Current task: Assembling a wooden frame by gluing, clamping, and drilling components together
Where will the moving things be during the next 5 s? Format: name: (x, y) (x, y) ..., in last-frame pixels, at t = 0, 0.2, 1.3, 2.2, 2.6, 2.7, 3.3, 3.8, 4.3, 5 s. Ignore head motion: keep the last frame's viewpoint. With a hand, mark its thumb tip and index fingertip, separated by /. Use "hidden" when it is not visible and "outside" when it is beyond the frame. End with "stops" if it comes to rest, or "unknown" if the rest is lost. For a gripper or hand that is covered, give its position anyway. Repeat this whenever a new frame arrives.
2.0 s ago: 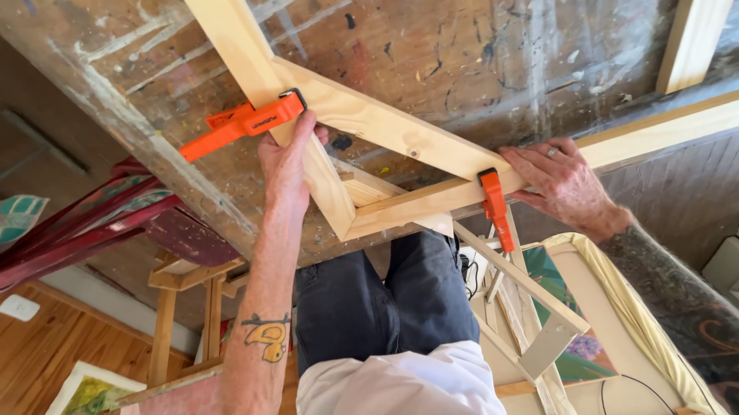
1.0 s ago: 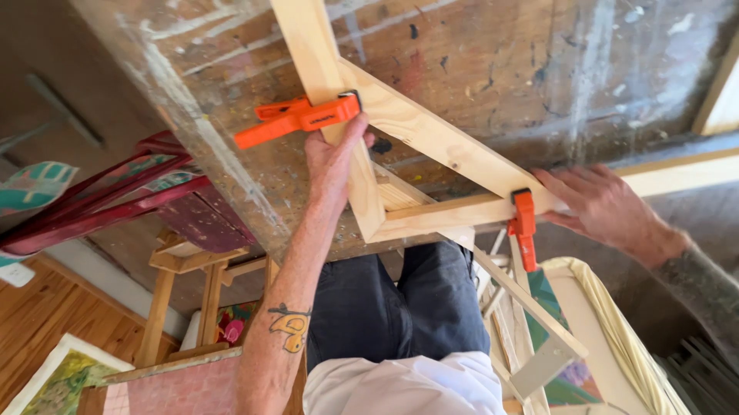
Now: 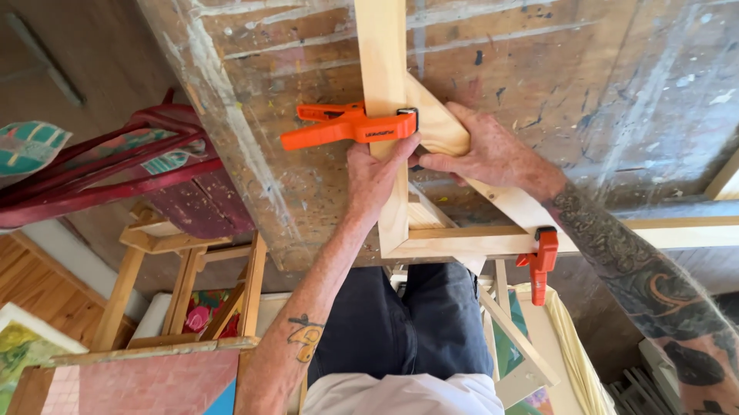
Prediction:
left hand: (421, 132)/(409, 125) (421, 131)/(409, 124) (419, 133)/(412, 133) (417, 131)/(410, 133) (412, 135)/(409, 137) (411, 133)/(409, 135) (408, 131)/(394, 120) (414, 133)/(398, 125) (411, 131)/(399, 128) (421, 135)/(405, 130)
right hand: (423, 164)/(440, 139) (422, 162)/(442, 140) (406, 165)/(425, 127) (405, 165)/(422, 127) (582, 243)/(566, 195) (560, 258)/(566, 208) (543, 251)/(563, 218) (553, 247)/(559, 209) (549, 251)/(558, 203) (564, 129)/(527, 122)

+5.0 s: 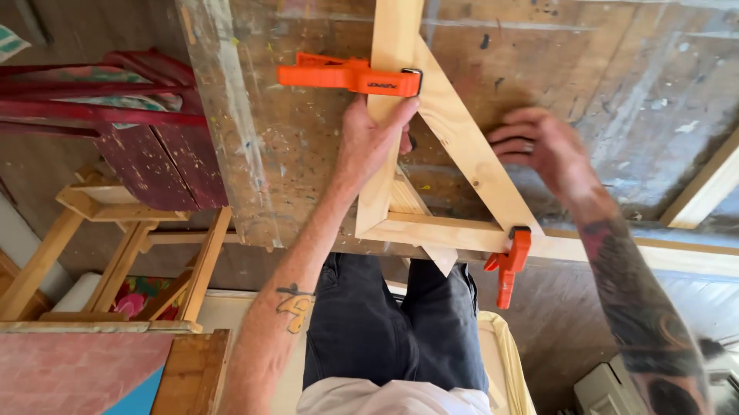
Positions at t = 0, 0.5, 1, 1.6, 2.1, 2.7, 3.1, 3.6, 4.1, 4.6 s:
left hand: (415, 101)/(398, 99) (417, 96)/(404, 102) (417, 89)/(404, 100) (415, 97)/(405, 99) (414, 94)/(407, 95) (406, 111)/(393, 96) (432, 189)/(418, 166) (485, 247)/(541, 206) (479, 244)/(530, 211) (482, 244)/(530, 213)
right hand: (547, 124)/(512, 118) (413, 124)/(414, 94) (411, 117)/(417, 95) (418, 109)/(424, 92) (408, 120)/(420, 93) (540, 131)/(536, 103) (562, 275)/(581, 229) (540, 257)/(552, 224) (530, 251)/(543, 221) (526, 251)/(536, 221)

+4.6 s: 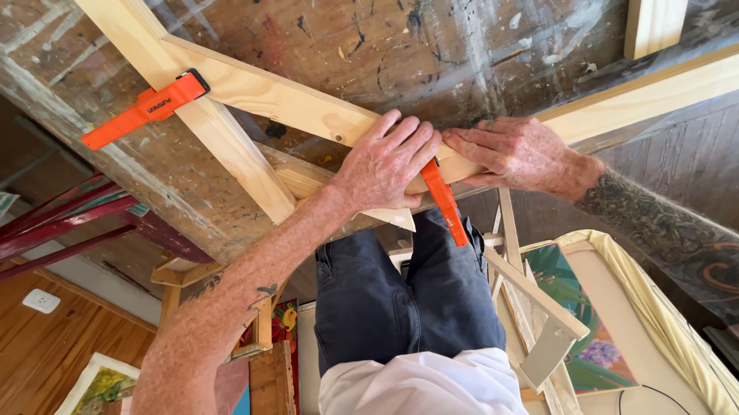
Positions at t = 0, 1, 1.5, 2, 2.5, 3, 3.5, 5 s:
short mitred pine brace: (306, 110) (311, 112) (324, 114) stops
left hand: (417, 189)/(437, 136) (421, 188)/(438, 134) (418, 195)/(434, 129) (397, 227)/(395, 219) outside/(667, 313) outside outside outside
right hand: (457, 178)/(449, 141) (462, 183)/(449, 142) (468, 175)/(457, 123) (528, 171)/(526, 154) (640, 293)/(538, 269) unknown

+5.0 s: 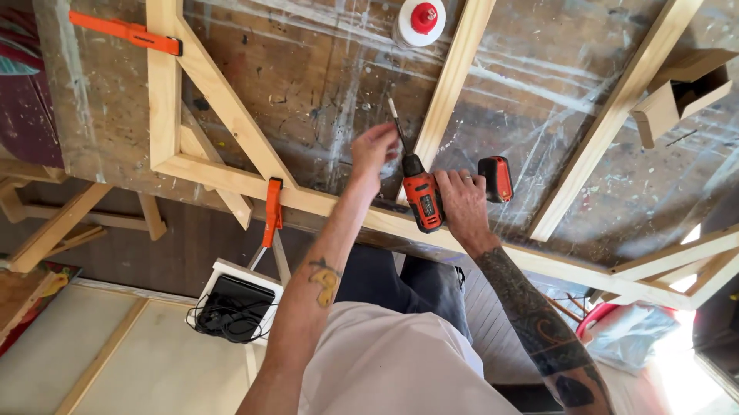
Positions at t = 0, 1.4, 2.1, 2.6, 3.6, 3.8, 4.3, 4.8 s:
orange and black cordless drill: (436, 194) (477, 260) (580, 300) (549, 349) outside outside stops
thin twist drill bit: (681, 138) (681, 138) (688, 146) (686, 169) outside outside outside outside
black and silver screwdriver bit holder: (395, 116) (406, 98) stops
left hand: (396, 133)/(396, 128) (494, 266)/(504, 192) (585, 301)/(567, 277) (555, 367)/(539, 334) outside/(464, 401) outside/(461, 401) outside/(464, 405) outside/(469, 400)
right hand: (442, 188)/(436, 179) (470, 245)/(473, 229) (682, 150)/(679, 155) (674, 170)/(676, 170) outside outside outside outside

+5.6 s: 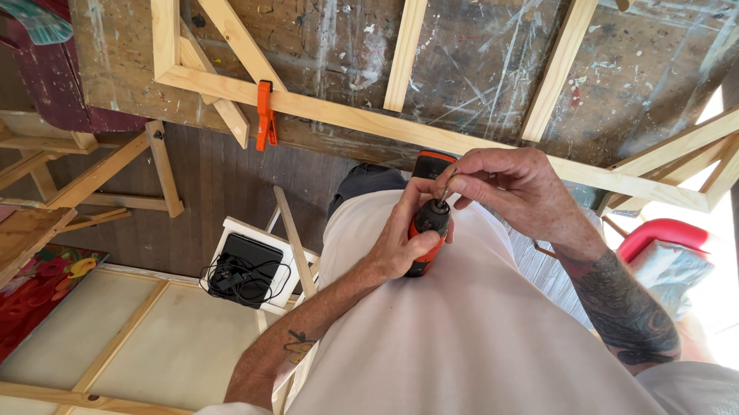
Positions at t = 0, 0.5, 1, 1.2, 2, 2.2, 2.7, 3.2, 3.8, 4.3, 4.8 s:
orange and black cordless drill: (427, 225) (427, 226) (419, 190) (401, 191) (354, 159) (352, 119) (340, 86) (341, 86) (342, 81) (348, 67) (345, 63)
thin twist drill bit: (448, 186) (448, 190) (381, 103) (330, 124) (300, 119) (299, 109) (298, 92) (297, 94) (295, 96) (301, 82) (296, 80)
left hand: (431, 235)/(442, 198) (432, 235)/(441, 206) (423, 152)/(412, 137) (375, 138)/(379, 153) (305, 107)/(314, 131) (298, 85)/(317, 99) (308, 76)/(323, 82) (314, 85)/(330, 90) (291, 108)/(293, 108) (246, 97)/(248, 101) (258, 107)/(255, 107)
right hand: (452, 186)/(445, 186) (453, 187)/(444, 185) (410, 182)/(418, 131) (410, 169)/(417, 145) (363, 159)/(364, 136) (356, 140)/(361, 121) (330, 91)/(331, 96) (326, 92)/(326, 96) (335, 88)/(332, 98) (343, 73)/(338, 86) (338, 71)/(332, 82)

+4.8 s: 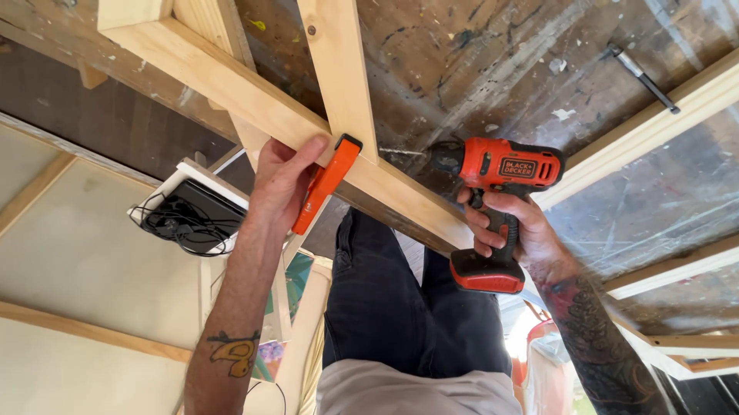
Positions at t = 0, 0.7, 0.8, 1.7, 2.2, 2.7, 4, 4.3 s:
left hand: (316, 153)/(303, 128) (337, 145)/(314, 121) (337, 144)/(314, 120) (337, 145)/(314, 120) (336, 156)/(317, 132) (337, 155)/(316, 130) (333, 153)/(312, 136) (335, 146)/(317, 133)

